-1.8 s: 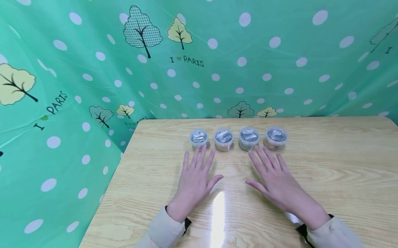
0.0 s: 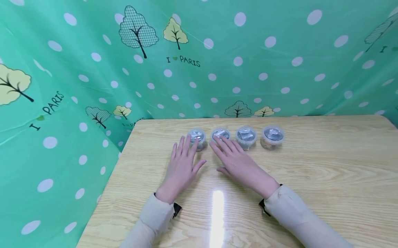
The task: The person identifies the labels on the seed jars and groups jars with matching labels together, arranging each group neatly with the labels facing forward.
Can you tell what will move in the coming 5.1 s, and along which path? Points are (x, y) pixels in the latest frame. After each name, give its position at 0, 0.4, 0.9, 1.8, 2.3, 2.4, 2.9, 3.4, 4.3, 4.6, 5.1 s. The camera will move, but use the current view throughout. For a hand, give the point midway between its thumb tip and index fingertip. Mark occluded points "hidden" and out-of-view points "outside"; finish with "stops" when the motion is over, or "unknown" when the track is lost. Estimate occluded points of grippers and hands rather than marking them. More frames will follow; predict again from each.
clear seed jar with teal label: (197, 140) (197, 140) (197, 140) (197, 140) (197, 140) (197, 140) (195, 139) (196, 140) (198, 144) (202, 146) (211, 150)
left hand: (199, 150) (195, 147) (193, 144) (190, 142) (191, 141) (191, 141) (190, 141) (191, 141) (196, 145) (198, 145) (206, 147)
right hand: (212, 158) (207, 152) (202, 148) (194, 146) (194, 144) (194, 144) (192, 145) (194, 145) (198, 151) (203, 149) (215, 148)

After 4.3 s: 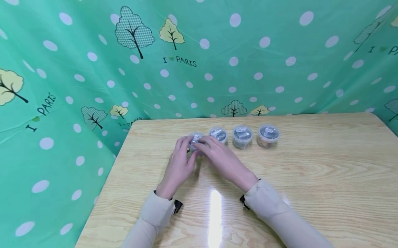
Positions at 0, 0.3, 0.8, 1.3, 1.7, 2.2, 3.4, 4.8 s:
clear seed jar with teal label: (196, 143) (199, 145) (208, 149) (214, 154) (220, 158) (226, 161) (231, 159) (235, 156)
left hand: (193, 144) (195, 144) (203, 146) (210, 152) (216, 154) (222, 156) (222, 154) (229, 155)
right hand: (196, 150) (200, 149) (213, 147) (219, 154) (225, 155) (231, 157) (233, 159) (241, 150)

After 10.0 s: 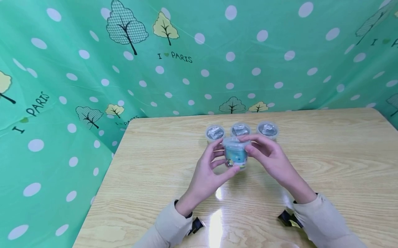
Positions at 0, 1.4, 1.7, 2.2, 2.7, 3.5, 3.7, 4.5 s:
clear seed jar with teal label: (236, 153) (234, 152) (234, 152) (233, 152) (233, 153) (232, 153) (231, 153) (213, 153)
left hand: (229, 153) (229, 153) (228, 153) (228, 152) (227, 153) (226, 153) (225, 153) (208, 154)
right hand: (242, 145) (242, 141) (241, 143) (241, 144) (240, 142) (240, 144) (238, 145) (218, 146)

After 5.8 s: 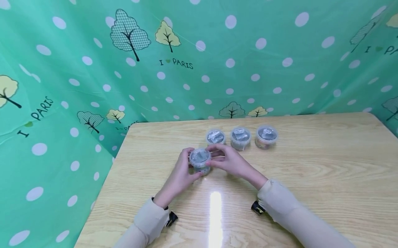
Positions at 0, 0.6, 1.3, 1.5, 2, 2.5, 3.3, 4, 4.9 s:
left hand: (195, 162) (196, 164) (197, 157) (198, 152) (203, 145) (208, 141) (209, 139) (210, 135) (214, 137)
right hand: (204, 158) (201, 162) (209, 153) (214, 151) (220, 149) (221, 148) unknown

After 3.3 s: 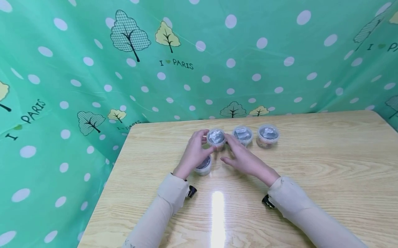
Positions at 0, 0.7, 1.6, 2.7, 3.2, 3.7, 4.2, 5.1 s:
clear seed jar with orange label: (216, 140) (217, 137) (222, 139) (228, 149) (232, 151) (234, 152) (237, 150) (234, 150)
left hand: (210, 139) (210, 135) (215, 137) (220, 145) (223, 146) (225, 147) (225, 145) (228, 149)

